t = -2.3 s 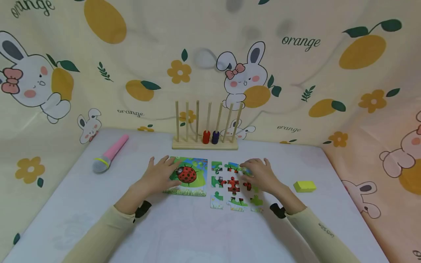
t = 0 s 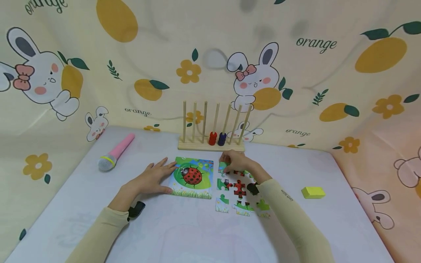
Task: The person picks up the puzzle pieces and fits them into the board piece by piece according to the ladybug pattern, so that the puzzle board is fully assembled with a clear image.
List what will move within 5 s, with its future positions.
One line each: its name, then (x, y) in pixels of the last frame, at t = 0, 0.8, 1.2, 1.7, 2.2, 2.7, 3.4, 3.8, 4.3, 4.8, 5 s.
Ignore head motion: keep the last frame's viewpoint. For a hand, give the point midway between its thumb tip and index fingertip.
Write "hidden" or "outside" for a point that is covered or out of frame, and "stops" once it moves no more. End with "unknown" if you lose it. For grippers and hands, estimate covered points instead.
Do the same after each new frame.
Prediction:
green corner puzzle piece: (222, 167) (204, 160) (183, 162) stops
right hand: (226, 167) (207, 158) (191, 161) (190, 164) (188, 165) (188, 166) (190, 180) unknown

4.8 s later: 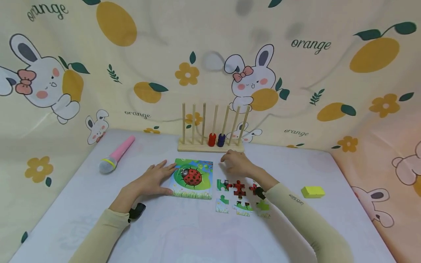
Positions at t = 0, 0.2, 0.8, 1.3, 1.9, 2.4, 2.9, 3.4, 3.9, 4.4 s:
blue-green edge puzzle piece: (238, 170) (238, 170) (238, 169) (237, 168) (237, 168) (231, 165) (202, 163) (192, 164) stops
right hand: (226, 167) (238, 168) (243, 169) (242, 170) (240, 169) (234, 166) (207, 164) (195, 165) stops

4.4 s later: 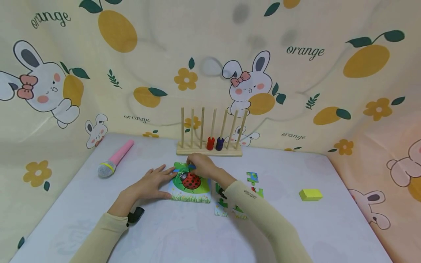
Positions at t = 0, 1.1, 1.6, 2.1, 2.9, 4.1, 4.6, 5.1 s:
right hand: (192, 169) (192, 169) (192, 182) (192, 186) (197, 184) (256, 174) stops

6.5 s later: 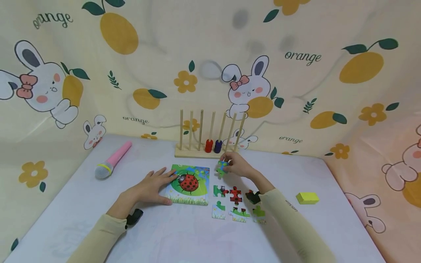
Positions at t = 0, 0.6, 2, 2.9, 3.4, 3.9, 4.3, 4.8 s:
blue corner puzzle piece: (221, 168) (202, 170) stops
right hand: (226, 166) (205, 171) (202, 174) (202, 175) (201, 175) (201, 176) (201, 176) (198, 187)

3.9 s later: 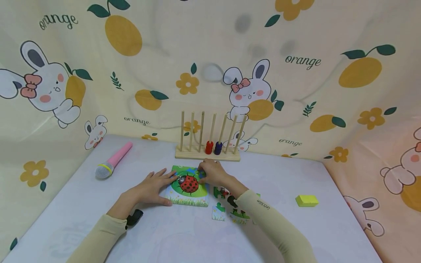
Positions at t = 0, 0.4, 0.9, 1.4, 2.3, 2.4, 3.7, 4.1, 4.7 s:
ladybug head puzzle piece: (219, 192) (219, 192) hidden hidden (218, 192) (218, 192) (197, 180) (179, 181) (177, 182)
right hand: (202, 177) (202, 177) (199, 188) (198, 191) (223, 190) (223, 191) (201, 178) (185, 180) (182, 184)

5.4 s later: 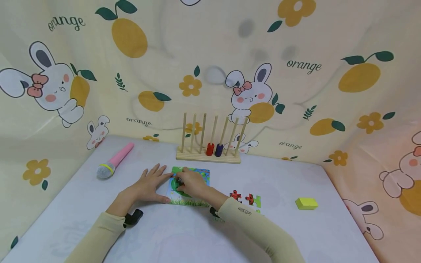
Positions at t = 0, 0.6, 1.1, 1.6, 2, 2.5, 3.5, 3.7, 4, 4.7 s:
right hand: (180, 185) (180, 185) (181, 190) (180, 201) (178, 202) (178, 201) (204, 194) (226, 192) (239, 196) (238, 197)

